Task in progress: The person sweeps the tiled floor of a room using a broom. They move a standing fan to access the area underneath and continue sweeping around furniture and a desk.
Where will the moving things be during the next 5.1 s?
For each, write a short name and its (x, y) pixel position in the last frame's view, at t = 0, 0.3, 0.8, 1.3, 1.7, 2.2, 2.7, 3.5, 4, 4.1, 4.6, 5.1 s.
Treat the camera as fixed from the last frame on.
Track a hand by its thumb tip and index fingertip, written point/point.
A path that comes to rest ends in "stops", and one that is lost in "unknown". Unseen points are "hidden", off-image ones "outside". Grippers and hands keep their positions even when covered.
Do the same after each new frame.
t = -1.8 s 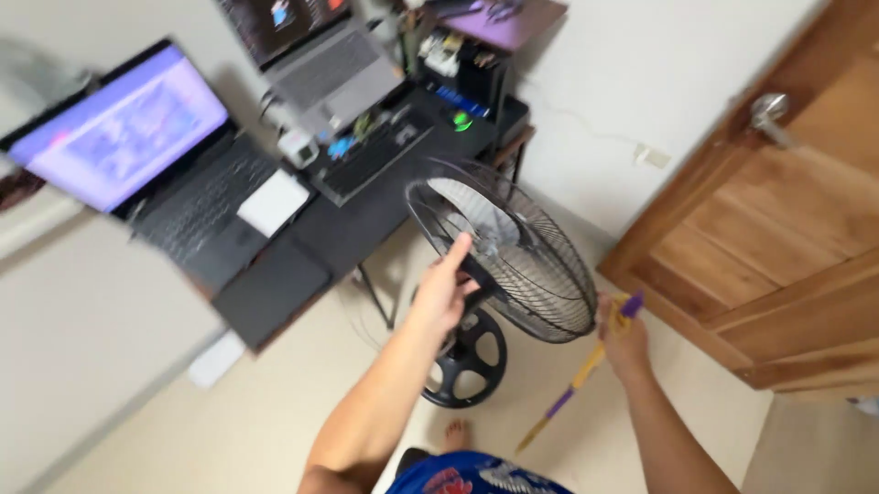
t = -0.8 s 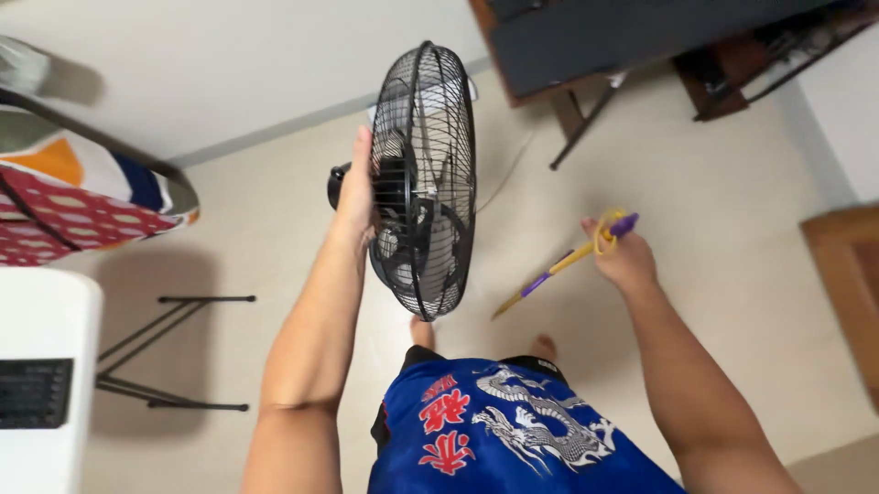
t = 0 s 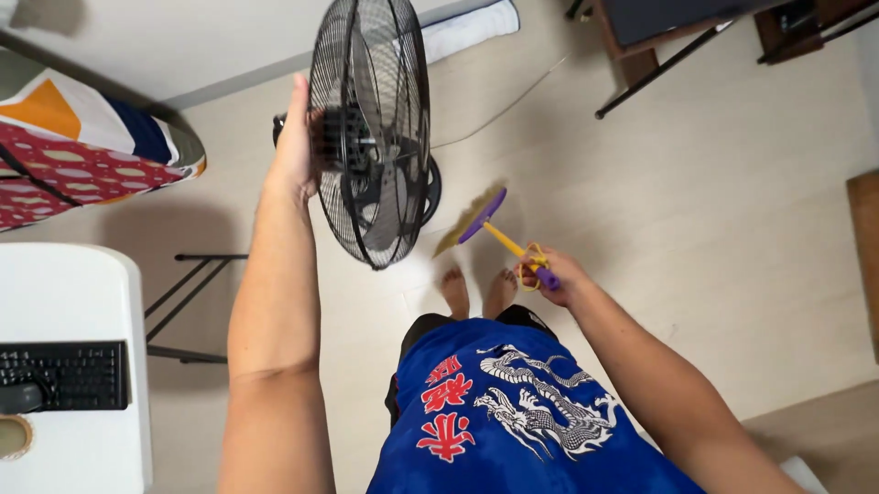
black standing fan: (371, 140) (371, 145) (599, 97) stops
yellow and purple broom: (494, 233) (488, 227) (547, 279) (580, 252) (614, 186) (576, 182) (745, 227) (679, 63) (738, 220) (756, 236) (737, 55) (738, 95)
left hand: (293, 82)/(344, 110) (362, 105)/(308, 57) (566, 327)/(567, 297) (608, 301)/(612, 268) (620, 238)/(626, 206) (671, 222)/(678, 195) (766, 202)/(775, 177) (825, 75)/(833, 52) (867, 159)/(871, 141) (875, 166)/outside outside outside
right hand: (528, 256)/(526, 249) (500, 275)/(493, 260) (572, 324)/(569, 322) (596, 337)/(590, 320) (609, 231)/(609, 232) (613, 255)/(605, 266) (719, 265)/(717, 268) (704, 62)/(690, 63) (732, 273)/(722, 277) (743, 283)/(735, 290) (741, 90)/(737, 90) (716, 151)/(704, 154)

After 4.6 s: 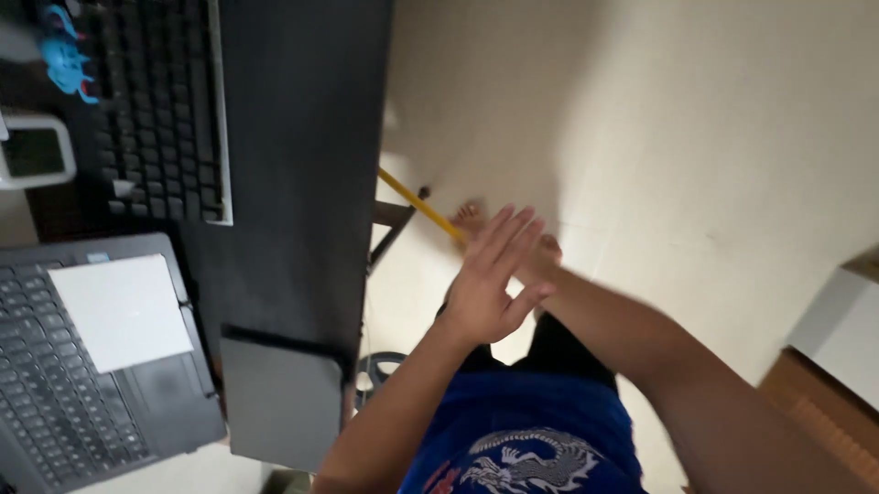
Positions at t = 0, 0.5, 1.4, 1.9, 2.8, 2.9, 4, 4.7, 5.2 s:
yellow and purple broom: (416, 202) (475, 135) (422, 131) (512, 92) (385, 173) (395, 179) (419, 103) (441, 134) (455, 14)
left hand: (555, 288)/(538, 223) (581, 266)/(565, 209) (522, 250)/(497, 201) (577, 242)/(555, 194) (525, 250)/(498, 198) (533, 254)/(507, 203) (530, 235)/(506, 164) (563, 214)/(537, 160) (525, 170)/(492, 127)
right hand: (461, 225)/(459, 215) (522, 223)/(520, 213) (484, 165)/(474, 152) (553, 199)/(553, 187) (449, 130)/(447, 123) (466, 141)/(464, 133) (455, 144)/(458, 125) (544, 176)/(535, 158) (487, 133)/(488, 115)

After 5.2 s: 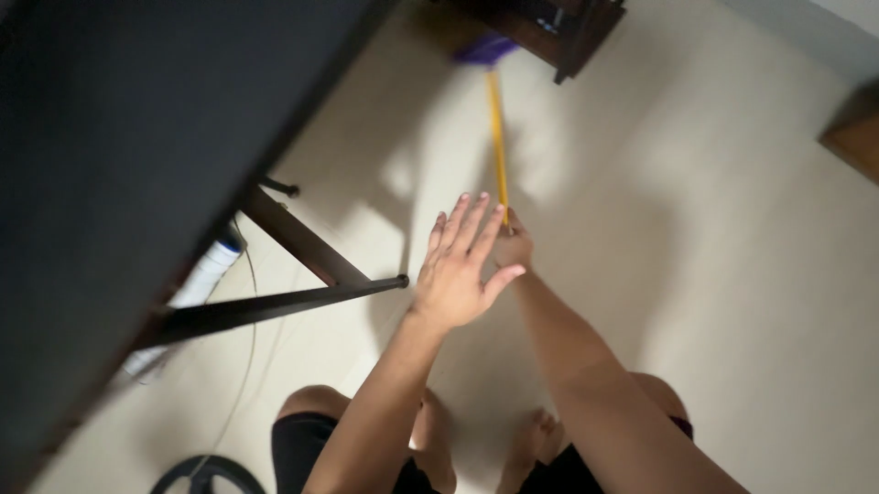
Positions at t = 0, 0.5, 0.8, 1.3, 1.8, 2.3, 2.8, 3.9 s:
yellow and purple broom: (494, 99) (506, 98) (530, 102) (540, 112) (473, 115) (665, 297) (385, 251) (368, 277)
left hand: (521, 271)/(498, 205) (552, 308)/(533, 237) (550, 321)/(534, 246) (552, 331)/(538, 257) (579, 337)/(572, 267) outside/(692, 394) outside/(607, 439) outside
right hand: (487, 224)/(494, 207) (503, 231)/(508, 212) (502, 241)/(508, 220) (504, 253)/(509, 228) (506, 268)/(511, 241) (667, 477)/(681, 451) (448, 355)/(437, 323) outside/(554, 412)

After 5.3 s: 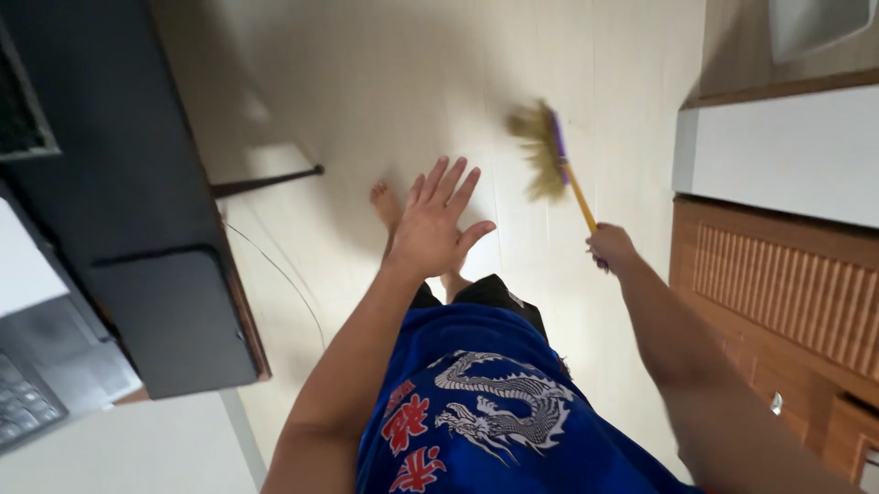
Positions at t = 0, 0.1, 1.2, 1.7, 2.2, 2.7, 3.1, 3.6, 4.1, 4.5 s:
yellow and purple broom: (570, 176) (564, 168) (435, 38) outside outside outside outside outside (582, 25) outside
left hand: (493, 227)/(474, 172) (480, 209)/(461, 152) (400, 8)/outside outside outside outside outside outside outside outside
right hand: (587, 241)/(586, 235) (577, 243)/(581, 229) (496, 112)/(492, 113) (419, 80)/(423, 74) outside outside outside outside (563, 96)/(560, 103) outside

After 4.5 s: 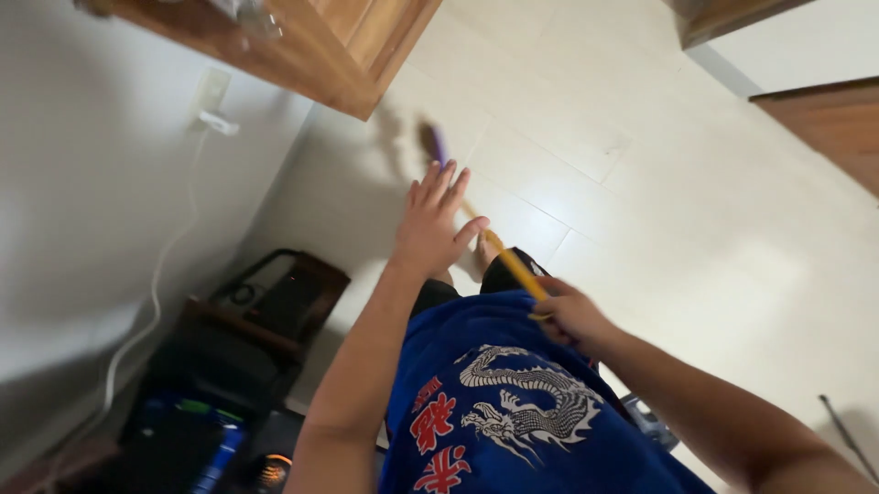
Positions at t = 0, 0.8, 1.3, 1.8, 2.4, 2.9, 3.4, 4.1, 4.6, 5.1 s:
yellow and purple broom: (478, 222) (533, 17) (612, 107) outside (663, 66) (533, 30) (660, 124) (674, 337) (655, 231) (671, 187)
left hand: (486, 220)/(464, 171) (528, 145)/(509, 99) (607, 97)/(602, 46) (613, 33)/outside (646, 47)/outside (652, 55)/(665, 8) (659, 116)/(683, 73) (716, 201)/(753, 171) (698, 208)/(727, 177) (720, 182)/(749, 154)
right hand: (538, 307)/(534, 281) (569, 76)/(567, 82) (614, 204)/(620, 191) (593, 40)/(591, 48) (622, 136)/(621, 132) (544, 155)/(538, 144) (641, 189)/(638, 187) (605, 398)/(608, 398) (608, 232)/(607, 232) (599, 252)/(604, 243)

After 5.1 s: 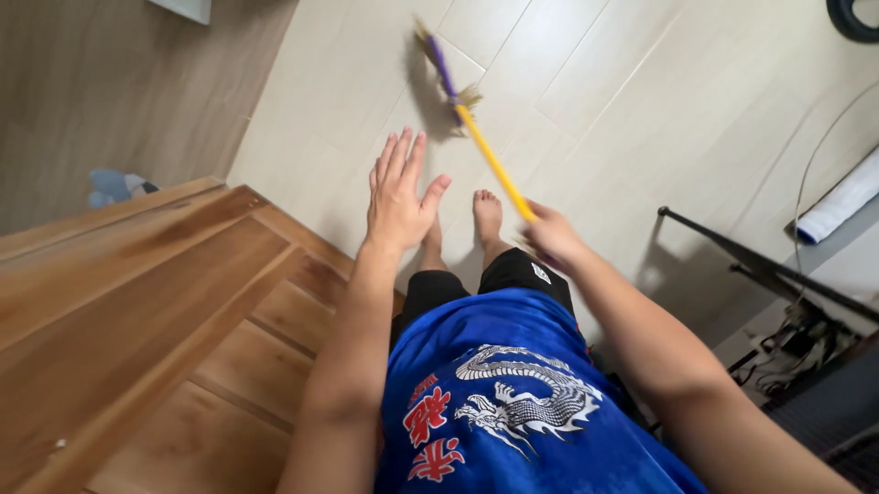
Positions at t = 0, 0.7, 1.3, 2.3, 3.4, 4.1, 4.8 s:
yellow and purple broom: (468, 121) (492, 175) (522, 185) (495, 39) (530, 99) outside outside
left hand: (448, 180)/(421, 135) (379, 202)/(356, 157) (461, 190)/(446, 141) (497, 79)/(474, 27) (641, 124)/(624, 73) outside outside
right hand: (526, 230)/(522, 200) (471, 227)/(474, 227) (563, 331)/(564, 296) (514, 132)/(510, 111) (578, 186)/(588, 168) (746, 45)/(751, 42) outside

